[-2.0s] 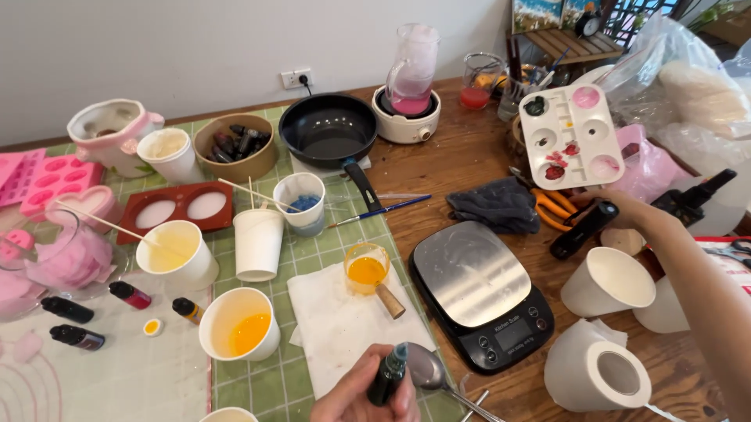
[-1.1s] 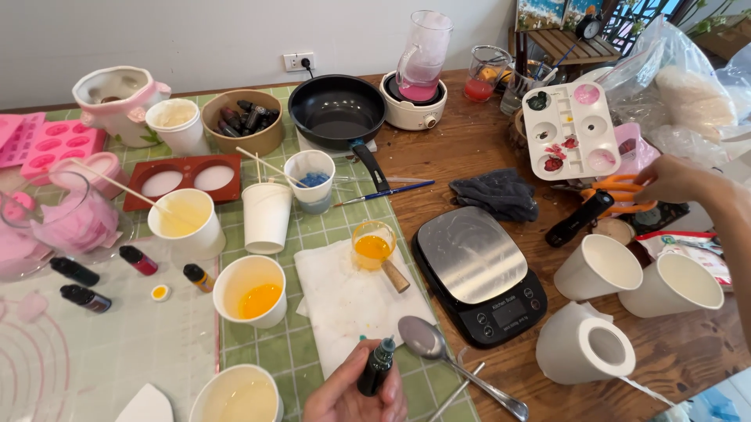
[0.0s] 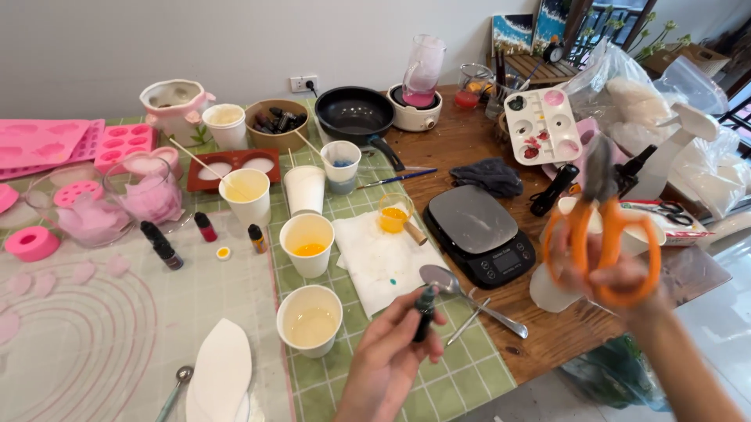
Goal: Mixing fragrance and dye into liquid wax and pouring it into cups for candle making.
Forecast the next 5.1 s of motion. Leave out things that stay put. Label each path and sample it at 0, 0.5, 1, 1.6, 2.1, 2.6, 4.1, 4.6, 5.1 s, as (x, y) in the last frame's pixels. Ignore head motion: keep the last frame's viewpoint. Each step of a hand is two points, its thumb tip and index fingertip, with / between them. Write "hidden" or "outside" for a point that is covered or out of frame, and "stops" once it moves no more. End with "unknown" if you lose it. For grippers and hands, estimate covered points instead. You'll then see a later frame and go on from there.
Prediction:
small green dye bottle: (424, 315) (434, 305) (435, 316) (436, 319) (433, 322) (435, 344) (416, 316) (419, 321) (416, 313)
orange-handled scissors: (600, 229) (524, 331) (496, 329) (496, 335) (498, 346) (511, 342) (469, 330) (471, 341) (550, 347)
left hand: (407, 313)/(430, 292) (450, 302)/(449, 295) (453, 315)/(452, 306) (460, 322)/(460, 313) (455, 327)/(459, 318) (440, 343)/(443, 336) (430, 316)/(435, 304) (433, 327)/(438, 314) (421, 318)/(427, 306)
right hand: (599, 281)/(561, 254) (583, 331)/(484, 353) (467, 374)/(509, 296) (466, 381)/(505, 306) (472, 387)/(499, 322) (498, 353)/(508, 355) (445, 381)/(476, 311) (445, 386)/(474, 334) (523, 343)/(539, 337)

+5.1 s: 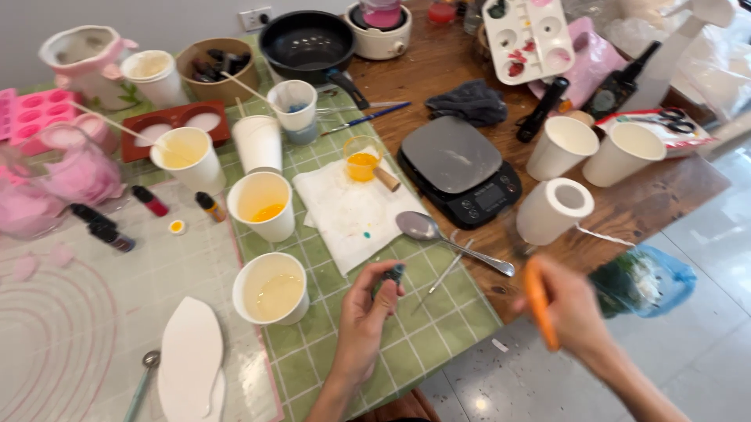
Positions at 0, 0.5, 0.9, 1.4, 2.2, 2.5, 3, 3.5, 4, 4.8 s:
small green dye bottle: (391, 278) (393, 279) (380, 261) (357, 245) (342, 210) (344, 207) (339, 207) stops
orange-handled scissors: (537, 293) (668, 253) (642, 207) (622, 204) stops
left hand: (396, 284)/(403, 269) (399, 280)/(402, 263) (387, 268)/(377, 256) (347, 240)/(361, 238) (355, 202)/(348, 212) (359, 200)/(349, 212) (354, 200)/(344, 210) (355, 200)/(342, 211) (354, 202)/(342, 213) (342, 193)/(341, 210)
right hand: (510, 290)/(527, 280) (656, 255)/(689, 268) (646, 211)/(668, 206) (433, 281)/(428, 263) (400, 229)/(393, 223) stops

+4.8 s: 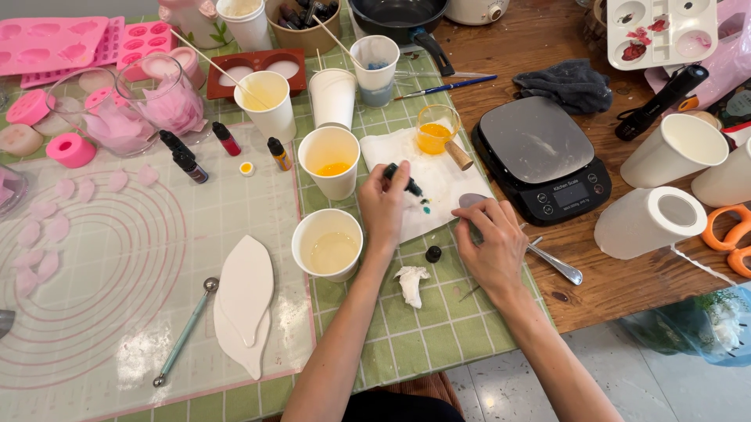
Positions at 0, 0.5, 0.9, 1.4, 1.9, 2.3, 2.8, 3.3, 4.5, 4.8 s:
small green dye bottle: (402, 179) (452, 198) (451, 209) (438, 214) (409, 268) (373, 323) (369, 382) (356, 362) (340, 254) (452, 146)
small black bottle cap: (433, 253) hidden hidden hidden (490, 231) (441, 292) (425, 349) (391, 350) (390, 237) (476, 118)
left hand: (410, 168)/(405, 186) (434, 201)/(446, 187) (433, 209)/(452, 196) (416, 208)/(449, 215) (416, 281)/(410, 254) (383, 340)/(378, 311) (377, 398)/(374, 379) (356, 364)/(364, 352) (185, 328)/(187, 314) (173, 233)/(172, 232)
right hand: (462, 220)/(456, 214) (462, 226)/(463, 218) (447, 253)/(457, 237) (444, 267)/(451, 244) (504, 241)/(490, 212) (448, 311)/(440, 281) (434, 339)/(436, 368) (392, 394)/(388, 319) (366, 251)/(362, 227) (486, 111)/(463, 101)

